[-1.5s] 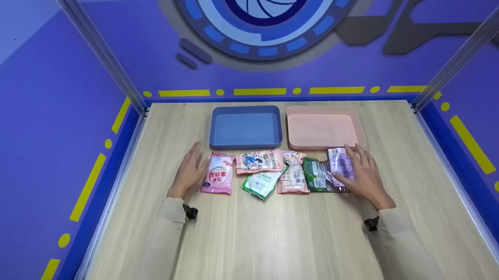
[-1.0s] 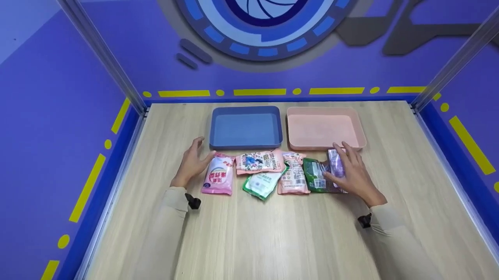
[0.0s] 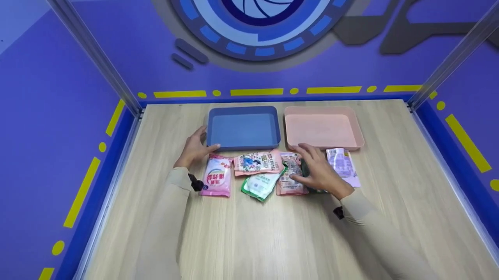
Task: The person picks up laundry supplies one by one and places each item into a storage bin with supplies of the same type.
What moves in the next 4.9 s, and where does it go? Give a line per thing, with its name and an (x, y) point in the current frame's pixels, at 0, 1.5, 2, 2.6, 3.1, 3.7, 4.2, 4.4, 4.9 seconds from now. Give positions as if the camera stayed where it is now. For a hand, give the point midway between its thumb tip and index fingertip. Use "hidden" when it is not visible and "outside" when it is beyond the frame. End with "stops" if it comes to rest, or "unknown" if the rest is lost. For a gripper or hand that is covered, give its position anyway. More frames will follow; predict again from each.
right hand: (294, 164) (239, 177) (224, 183) (219, 186) stops

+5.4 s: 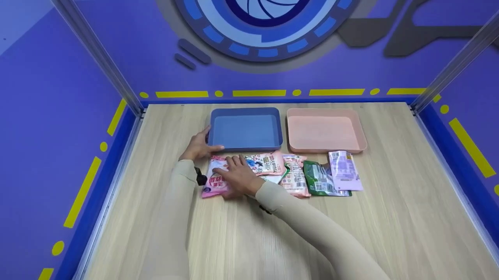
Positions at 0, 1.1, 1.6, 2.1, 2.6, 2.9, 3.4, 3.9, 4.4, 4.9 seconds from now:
bright pink laundry pouch: (218, 177) (219, 183) (221, 185) (223, 185) (227, 186) (228, 186) (231, 185) (236, 181) (242, 179) (247, 177)
right hand: (221, 185) (221, 191) (224, 192) (227, 193) (230, 193) (232, 193) (235, 192) (239, 189) (244, 187) (249, 185)

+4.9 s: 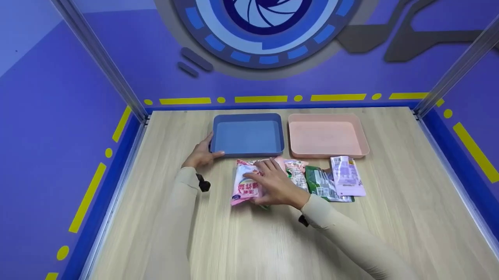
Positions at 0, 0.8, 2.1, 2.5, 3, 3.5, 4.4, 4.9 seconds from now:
bright pink laundry pouch: (248, 182) (254, 178) (258, 167) (259, 164) (260, 160) (260, 155) (260, 147) (260, 144)
right hand: (250, 190) (255, 186) (261, 175) (262, 173) (263, 169) (263, 164) (263, 157) (263, 153)

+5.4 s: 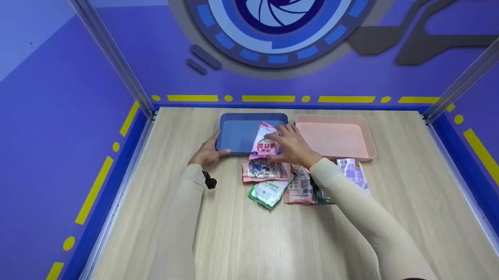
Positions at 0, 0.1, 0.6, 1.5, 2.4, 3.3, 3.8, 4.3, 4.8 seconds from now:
bright pink laundry pouch: (266, 141) (266, 140) (266, 137) (266, 134) (266, 130) (265, 129) (263, 133) stops
right hand: (269, 151) (269, 150) (268, 147) (267, 144) (269, 138) (267, 137) (265, 140) stops

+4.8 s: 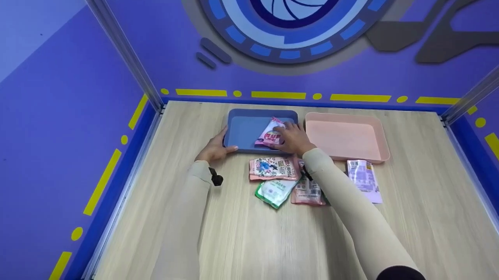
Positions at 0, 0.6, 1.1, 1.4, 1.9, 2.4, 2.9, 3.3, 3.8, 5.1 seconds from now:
right hand: (276, 141) (275, 141) (276, 140) (274, 141) (274, 143) (270, 152) (268, 162) (267, 168) (266, 172) (265, 175)

